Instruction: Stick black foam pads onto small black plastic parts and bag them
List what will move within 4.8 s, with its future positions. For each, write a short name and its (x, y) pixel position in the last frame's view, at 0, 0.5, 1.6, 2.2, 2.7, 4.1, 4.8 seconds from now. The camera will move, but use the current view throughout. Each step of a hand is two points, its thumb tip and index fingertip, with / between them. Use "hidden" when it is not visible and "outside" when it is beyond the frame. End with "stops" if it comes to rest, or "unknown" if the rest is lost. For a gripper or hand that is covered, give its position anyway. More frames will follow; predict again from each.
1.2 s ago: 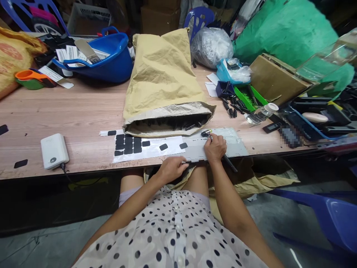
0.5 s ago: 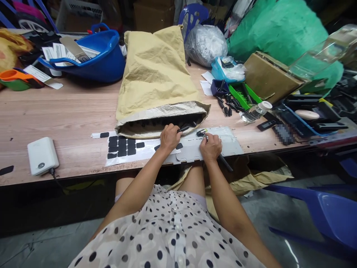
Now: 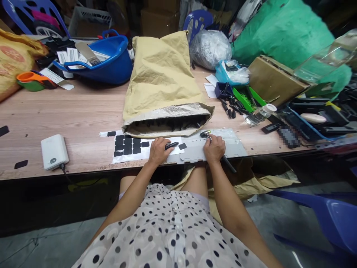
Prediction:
small hammer with black handle: (217, 149) (194, 152) (208, 149) (218, 149) (217, 149) (219, 151) (215, 146)
left hand: (171, 147)/(170, 144) (170, 146)/(171, 144) (171, 148)/(172, 144) (171, 144)/(172, 145) (172, 149)/(173, 151) (152, 126)/(151, 127) (167, 148)/(167, 144)
right hand: (208, 139)/(208, 135) (189, 144)/(184, 139) (203, 143)/(200, 138) (210, 140)/(210, 135) stops

